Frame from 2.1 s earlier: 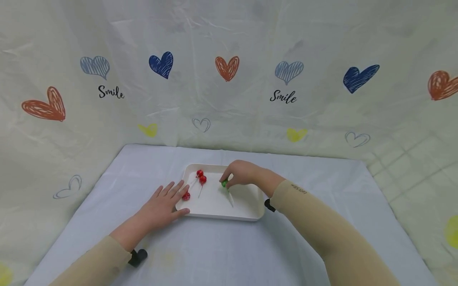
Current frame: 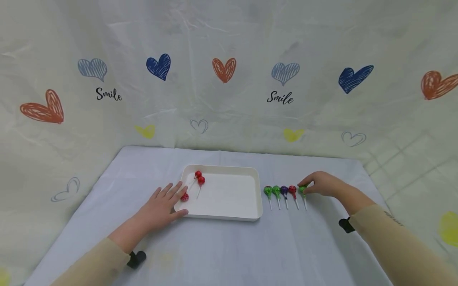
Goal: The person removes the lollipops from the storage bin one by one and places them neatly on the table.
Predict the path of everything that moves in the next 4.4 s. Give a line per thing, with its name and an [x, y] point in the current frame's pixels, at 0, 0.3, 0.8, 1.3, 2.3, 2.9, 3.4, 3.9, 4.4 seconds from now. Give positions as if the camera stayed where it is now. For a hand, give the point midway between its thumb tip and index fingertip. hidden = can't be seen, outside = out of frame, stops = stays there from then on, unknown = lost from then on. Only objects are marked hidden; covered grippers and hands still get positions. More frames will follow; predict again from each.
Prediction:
right hand: [307, 192] [305, 191] [304, 191] [305, 187] [265, 172] [228, 173] [211, 179] [207, 181] [210, 186]

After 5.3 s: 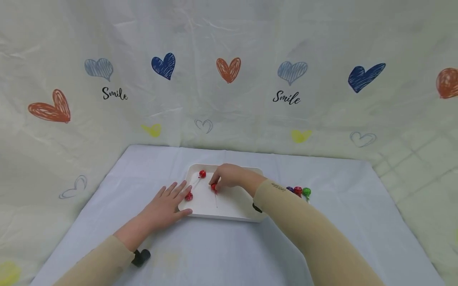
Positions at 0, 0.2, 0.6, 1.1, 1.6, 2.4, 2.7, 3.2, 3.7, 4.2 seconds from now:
red lollipop: [214, 188] [217, 185] [227, 181] [252, 178] [285, 184] [319, 193] stops
right hand: [218, 189] [221, 185] [232, 180] [257, 178] [291, 184] [324, 193] [321, 195] [320, 194] [317, 188] [292, 180]

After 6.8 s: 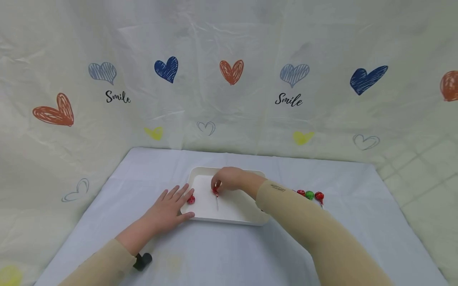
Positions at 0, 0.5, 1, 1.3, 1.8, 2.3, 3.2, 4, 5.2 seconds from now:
red lollipop: [215, 191] [219, 193] [218, 192] [218, 195] [218, 195] [225, 190] [261, 178] [304, 185] [328, 198]
right hand: [221, 192] [222, 191] [222, 193] [222, 195] [223, 195] [229, 191] [266, 178] [310, 185] [334, 198]

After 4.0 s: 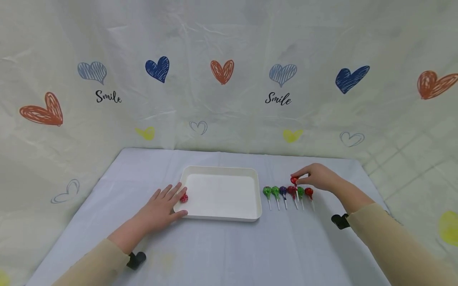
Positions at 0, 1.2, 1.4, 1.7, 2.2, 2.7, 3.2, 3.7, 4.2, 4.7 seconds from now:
red lollipop: [294, 181] [317, 193] stops
right hand: [300, 181] [323, 193] [321, 193] [320, 191] [319, 186] [304, 177] [263, 177] [225, 184] [204, 192] [193, 199]

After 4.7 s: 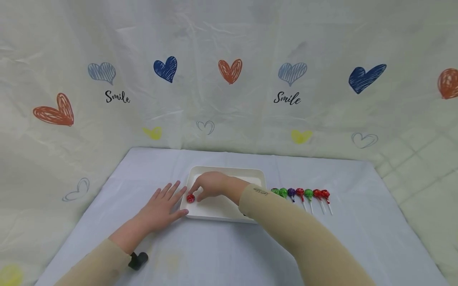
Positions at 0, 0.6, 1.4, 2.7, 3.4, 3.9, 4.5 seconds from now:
pinkish-red lollipop: [190, 198] [192, 200] [215, 201] [229, 197] stops
right hand: [199, 199] [199, 202] [221, 204] [235, 199] stops

